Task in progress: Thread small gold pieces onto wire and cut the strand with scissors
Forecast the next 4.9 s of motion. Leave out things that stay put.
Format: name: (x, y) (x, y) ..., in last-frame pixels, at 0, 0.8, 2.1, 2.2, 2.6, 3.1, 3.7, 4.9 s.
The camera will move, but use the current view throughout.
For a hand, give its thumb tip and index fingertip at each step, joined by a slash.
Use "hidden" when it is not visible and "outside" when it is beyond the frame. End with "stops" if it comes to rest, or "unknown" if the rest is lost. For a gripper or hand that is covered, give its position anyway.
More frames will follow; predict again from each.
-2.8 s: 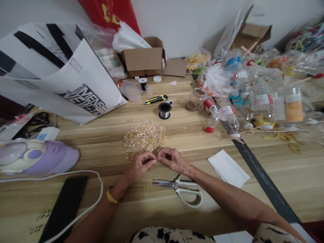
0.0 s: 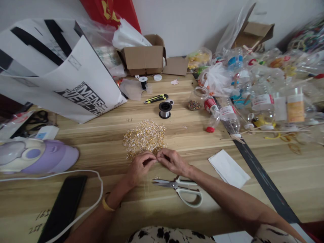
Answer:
left hand: (156, 160)/(157, 162) (155, 160)/(157, 162) (157, 161)/(160, 162) (157, 161)/(160, 162) (156, 162)/(161, 163) (155, 163)/(160, 164) (156, 160)/(156, 162) (151, 154)/(150, 156)

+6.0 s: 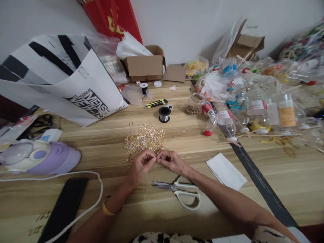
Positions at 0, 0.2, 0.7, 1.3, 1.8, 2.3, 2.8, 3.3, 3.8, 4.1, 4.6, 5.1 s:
left hand: (156, 158)/(155, 160) (156, 156)/(156, 154) (160, 159)/(160, 162) (162, 159)/(160, 161) (163, 160)/(160, 163) (162, 161)/(159, 165) (161, 162)/(160, 166) (161, 165)/(160, 167) (159, 161)/(157, 165) stops
right hand: (156, 161)/(157, 163) (157, 160)/(158, 162) (158, 157)/(159, 159) (159, 154)/(161, 157) (161, 153)/(162, 156) (162, 151)/(163, 154) (161, 152)/(162, 155) (161, 154)/(162, 156) (167, 148)/(166, 148) (161, 161)/(158, 161) (159, 159)/(157, 162) (158, 159)/(157, 159)

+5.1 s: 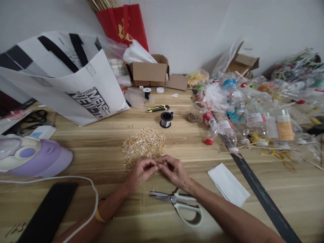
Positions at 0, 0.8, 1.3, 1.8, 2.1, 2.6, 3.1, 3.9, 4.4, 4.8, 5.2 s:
small gold bead cluster: (154, 190) (154, 190) (154, 190) (154, 190) (154, 190) (154, 190) (154, 188) (154, 174) (154, 170) stops
left hand: (159, 167)/(157, 171) (160, 169)/(158, 173) (160, 167)/(159, 172) (160, 171)/(161, 171) (159, 170)/(161, 170) (151, 173)/(153, 175) (156, 185)/(154, 191) (154, 174)/(152, 176) (155, 165)/(153, 168) (156, 165)/(154, 168) (156, 164)/(155, 167)
right hand: (159, 166)/(157, 165) (157, 167)/(158, 167) (160, 162)/(159, 166) (162, 160)/(161, 165) (161, 161)/(161, 165) (160, 163)/(160, 167) stops

